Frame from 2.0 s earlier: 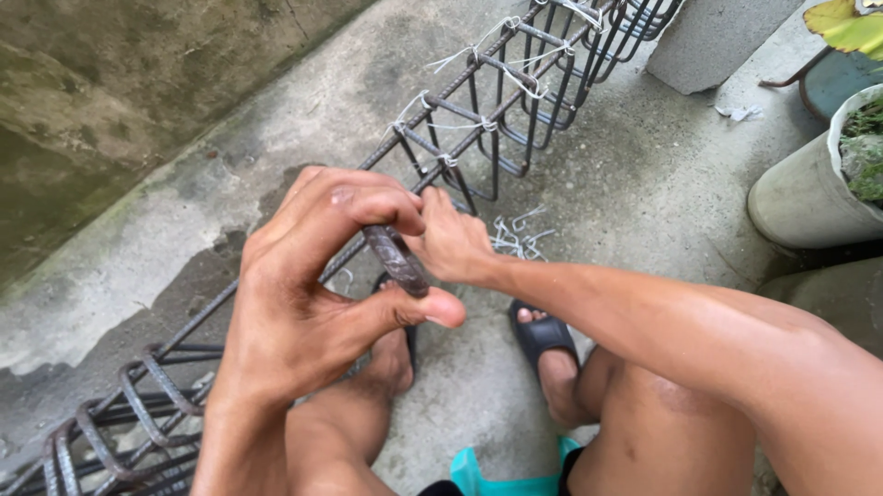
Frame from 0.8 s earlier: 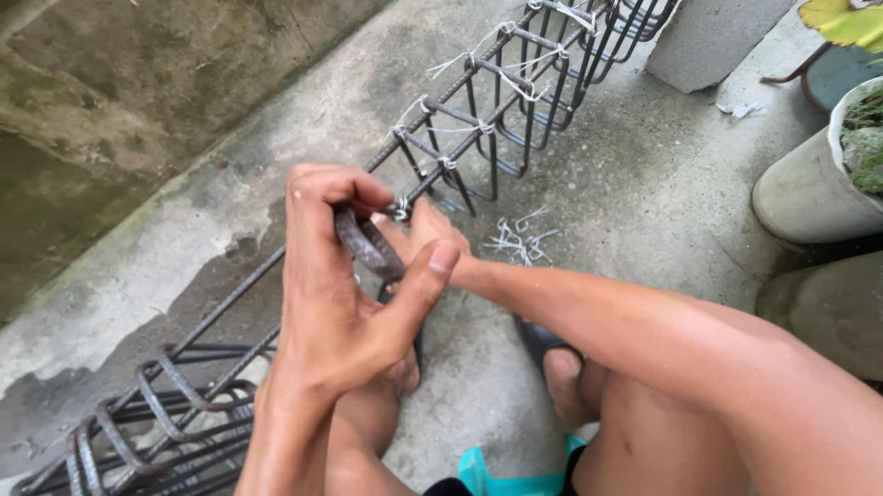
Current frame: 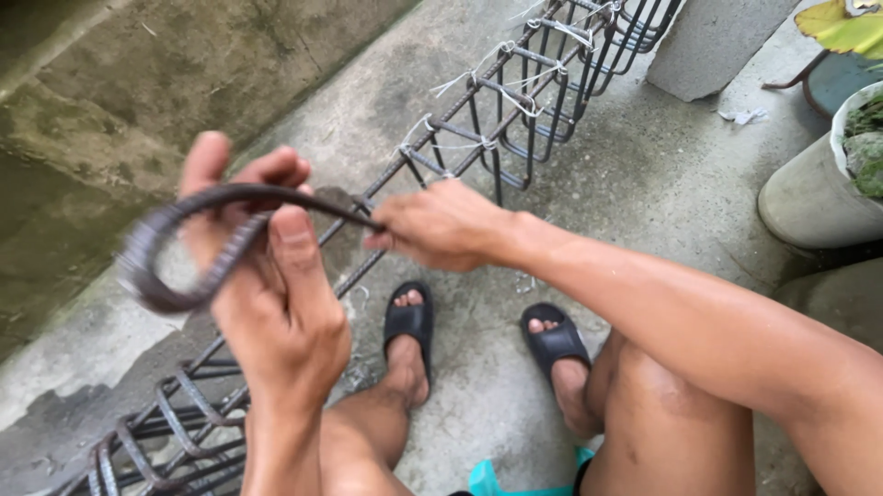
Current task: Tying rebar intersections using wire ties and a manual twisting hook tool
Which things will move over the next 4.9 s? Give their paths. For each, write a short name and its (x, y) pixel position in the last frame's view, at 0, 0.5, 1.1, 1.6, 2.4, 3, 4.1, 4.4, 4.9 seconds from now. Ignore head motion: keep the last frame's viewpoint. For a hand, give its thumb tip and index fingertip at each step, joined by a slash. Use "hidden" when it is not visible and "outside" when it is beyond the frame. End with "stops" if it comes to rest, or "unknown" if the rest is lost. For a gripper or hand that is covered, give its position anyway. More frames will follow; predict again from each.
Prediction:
rebar twisting hook tool with loop handle: (262, 196) (285, 236) (289, 249) (326, 292) (313, 232) (311, 230) (304, 229) (358, 268) (307, 185)
left hand: (304, 213)/(237, 150) (295, 226)/(291, 214) (288, 241)/(295, 227) (298, 241)/(314, 237) (318, 235)/(316, 217) (310, 243)/(306, 215) (323, 237)/(305, 247) (366, 276)/(354, 265) (375, 225)/(350, 206)
right hand: (375, 243)/(392, 234) (390, 239)/(397, 203) (390, 225)/(403, 208) (391, 225)/(396, 196) (392, 224)/(397, 200) (387, 223)/(403, 204) (401, 194)/(404, 197) (405, 226)/(417, 276) (398, 192)/(394, 236)

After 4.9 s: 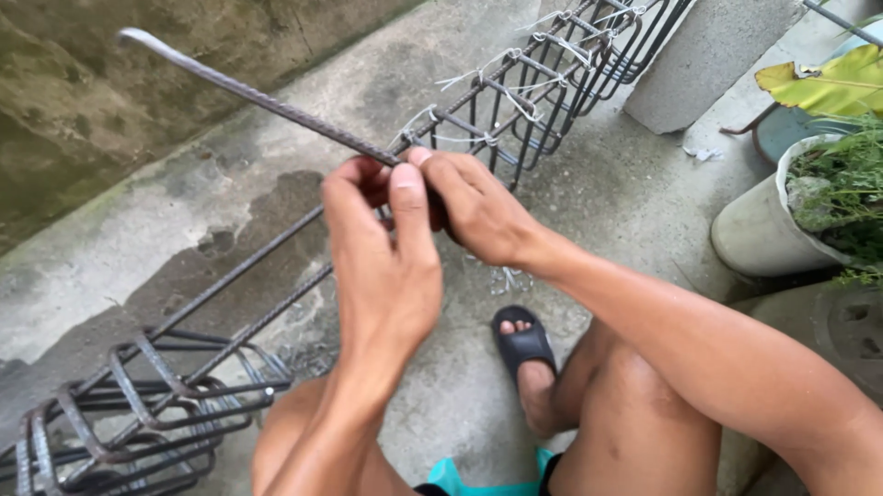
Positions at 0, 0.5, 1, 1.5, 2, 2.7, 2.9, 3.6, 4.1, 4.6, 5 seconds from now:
rebar twisting hook tool with loop handle: (338, 138) (231, 186) (206, 236) (238, 194) (322, 168) (286, 154) (299, 158) (384, 154) (356, 142) (322, 150) (352, 144)
folded silver wire tie: hidden hidden hidden hidden (540, 188) (329, 168) (332, 174) (348, 174) (332, 168) (315, 165) (357, 175)
left hand: (406, 179)/(375, 164) (300, 234)/(330, 216) (262, 294)/(292, 278) (318, 287)/(341, 277) (370, 255)/(416, 294) (343, 165)/(349, 177) (348, 176)/(347, 171) (375, 189)/(362, 166) (372, 182)/(363, 180) (355, 179)/(355, 179) (388, 188)/(356, 157)
right hand: (421, 158)/(409, 203) (440, 243)/(430, 265) (526, 256)/(521, 244) (513, 253)/(519, 246) (570, 202)/(564, 191) (383, 150)/(372, 156) (370, 150)/(369, 166) (374, 181)/(368, 198) (367, 152)/(363, 166) (370, 156)/(361, 168) (378, 158)/(362, 177)

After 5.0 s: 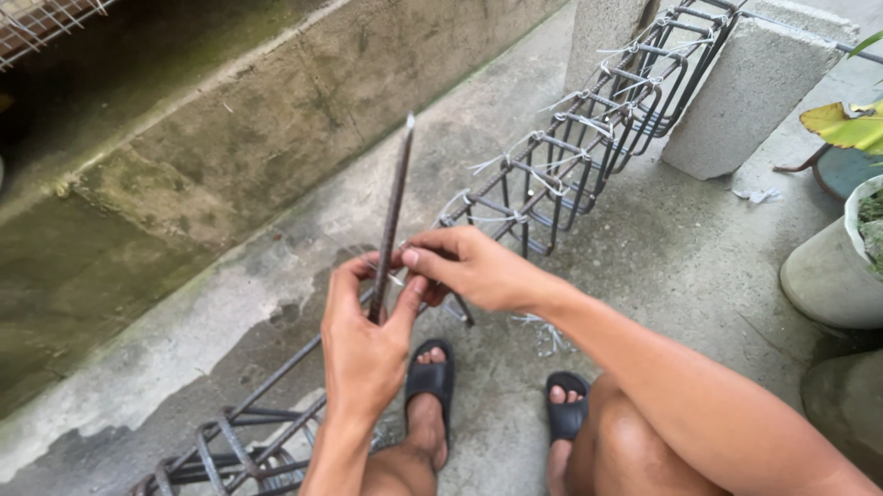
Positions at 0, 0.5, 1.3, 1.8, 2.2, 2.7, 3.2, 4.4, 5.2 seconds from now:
rebar twisting hook tool with loop handle: (386, 251) (431, 275) (350, 256) (332, 250) (395, 254) (347, 263) (366, 296) (290, 203) (368, 286)
folded silver wire tie: (392, 277) (398, 267) (380, 269) (375, 277) (386, 282) (432, 224) (469, 177) (433, 229) (443, 217)
left hand: (420, 289)/(390, 261) (427, 313)/(410, 265) (400, 292)/(398, 265) (400, 291)/(394, 286) (413, 297)/(407, 295) (376, 274)/(369, 278) (370, 295)/(365, 286) (310, 237)/(316, 210) (374, 292)/(381, 287)
right hand: (410, 261)/(397, 275) (417, 294)/(404, 302) (416, 303)/(418, 326) (408, 285)/(404, 300) (404, 294)/(402, 309) (429, 264)/(407, 237) (478, 206)/(473, 186) (443, 248)/(438, 243) (438, 231)/(446, 226)

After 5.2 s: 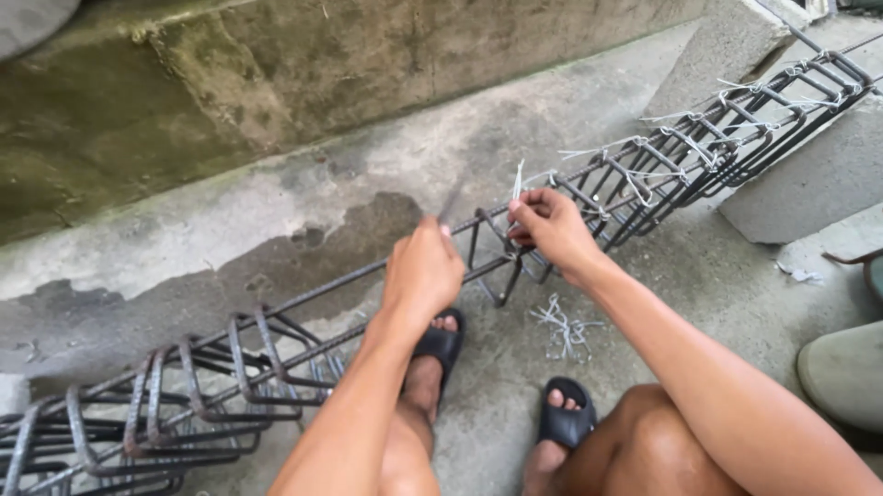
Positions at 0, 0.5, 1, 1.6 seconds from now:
left hand: (444, 238)/(444, 237) (455, 258)/(450, 267) (441, 243)/(438, 245) (443, 234)/(441, 231)
right hand: (510, 204)/(515, 203) (506, 206)/(508, 206) (495, 211)/(501, 211) (496, 206)/(494, 214)

